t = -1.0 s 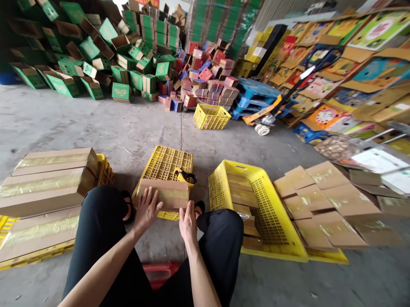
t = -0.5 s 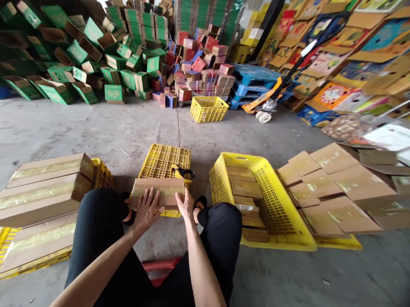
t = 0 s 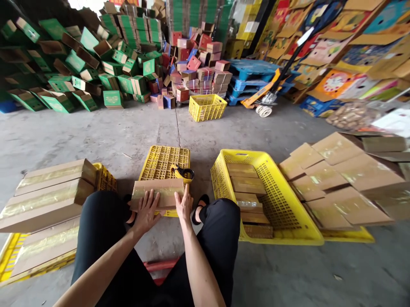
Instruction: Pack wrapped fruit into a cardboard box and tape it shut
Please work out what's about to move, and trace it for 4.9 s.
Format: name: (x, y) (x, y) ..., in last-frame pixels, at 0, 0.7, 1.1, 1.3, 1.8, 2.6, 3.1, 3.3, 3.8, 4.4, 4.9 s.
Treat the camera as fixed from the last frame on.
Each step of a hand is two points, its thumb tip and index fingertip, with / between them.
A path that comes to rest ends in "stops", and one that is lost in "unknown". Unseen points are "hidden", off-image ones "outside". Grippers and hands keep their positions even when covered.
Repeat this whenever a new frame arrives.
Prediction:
taped brown cardboard box: (158, 194) (159, 194) (161, 192) (162, 191) (163, 189) (154, 176) (145, 173) (143, 173) (146, 176) (149, 176) (150, 177)
left hand: (162, 209)/(158, 193) (160, 212)/(160, 192) (149, 199)/(139, 186) (147, 196)/(135, 186) (146, 192)/(137, 189) (146, 193)/(147, 181) (140, 194)/(141, 182) (139, 192)/(139, 181) (137, 189)/(141, 185) (148, 183)/(150, 171) (161, 183)/(159, 170)
right hand: (178, 192)/(185, 185) (178, 189)/(183, 188) (178, 190)/(184, 185) (178, 189)/(184, 184) (180, 185)/(186, 175) (156, 194)/(146, 175) (135, 179)/(130, 176) (137, 175)/(132, 172) (150, 181)/(145, 170) (154, 169)/(152, 169) (160, 170)/(158, 164)

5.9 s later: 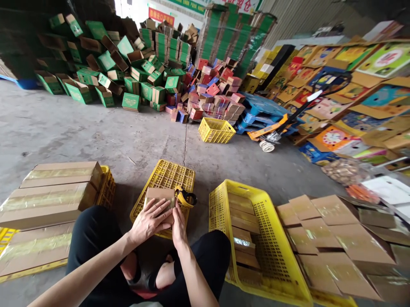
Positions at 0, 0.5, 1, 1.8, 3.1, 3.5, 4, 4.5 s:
taped brown cardboard box: (160, 206) (154, 208) (147, 207) (161, 203) stops
left hand: (169, 227)/(174, 209) (164, 229)/(166, 204) (155, 223)/(158, 202) (147, 222)/(154, 210) (156, 221)/(161, 209) (153, 205)/(157, 196) (152, 208)/(156, 196) (152, 210)/(154, 196)
right hand: (175, 208)/(173, 198) (168, 210)/(169, 198) (161, 207)/(160, 196) (156, 218)/(159, 203) (161, 213)/(158, 205) (162, 207)/(157, 201) (168, 199)/(163, 195) (175, 205)/(173, 196)

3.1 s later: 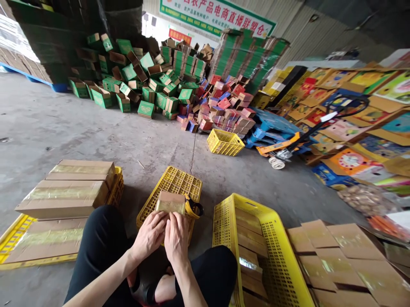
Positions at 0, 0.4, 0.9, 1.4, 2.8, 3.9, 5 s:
taped brown cardboard box: (170, 210) (170, 211) (170, 212) (170, 213) (169, 212) (170, 220) (171, 222)
left hand: (165, 228)/(171, 216) (163, 212)/(168, 203) (162, 214)/(166, 203) (161, 216)/(164, 203) (166, 216)/(170, 202) (151, 221)/(149, 211) (158, 224)/(162, 214)
right hand: (171, 221)/(168, 211) (172, 214)/(168, 208) (179, 207)/(173, 202) (184, 214)/(182, 204) (174, 208)/(175, 198) unknown

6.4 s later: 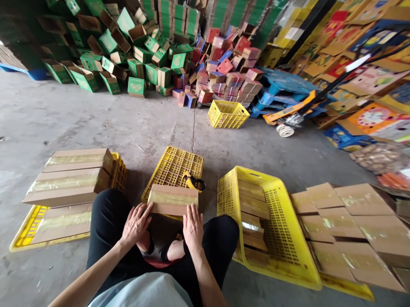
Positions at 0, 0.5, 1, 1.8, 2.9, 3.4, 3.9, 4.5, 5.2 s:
taped brown cardboard box: (174, 201) (173, 200) (173, 202) (172, 202) (173, 202) (176, 199) (174, 187) (103, 171) (44, 211)
left hand: (149, 216)/(153, 203) (151, 215)/(149, 202) (149, 217)/(149, 204) (170, 213)/(168, 196) (172, 210)/(171, 195) (156, 197)/(153, 190) (146, 182)/(148, 181) (48, 166)/(62, 168) outside/(4, 213)
right hand: (185, 216)/(186, 205) (162, 214)/(164, 203) (146, 204)/(147, 194) (192, 204)/(196, 193) (195, 203)/(194, 202) unknown

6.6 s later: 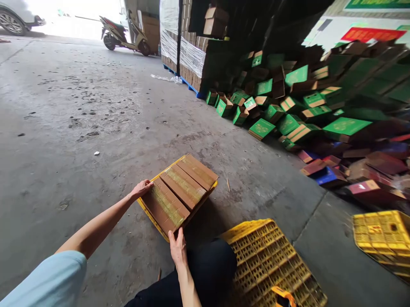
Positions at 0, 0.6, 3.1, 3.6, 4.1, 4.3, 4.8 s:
right hand: (167, 226)/(175, 224) (163, 234)/(172, 224) unknown

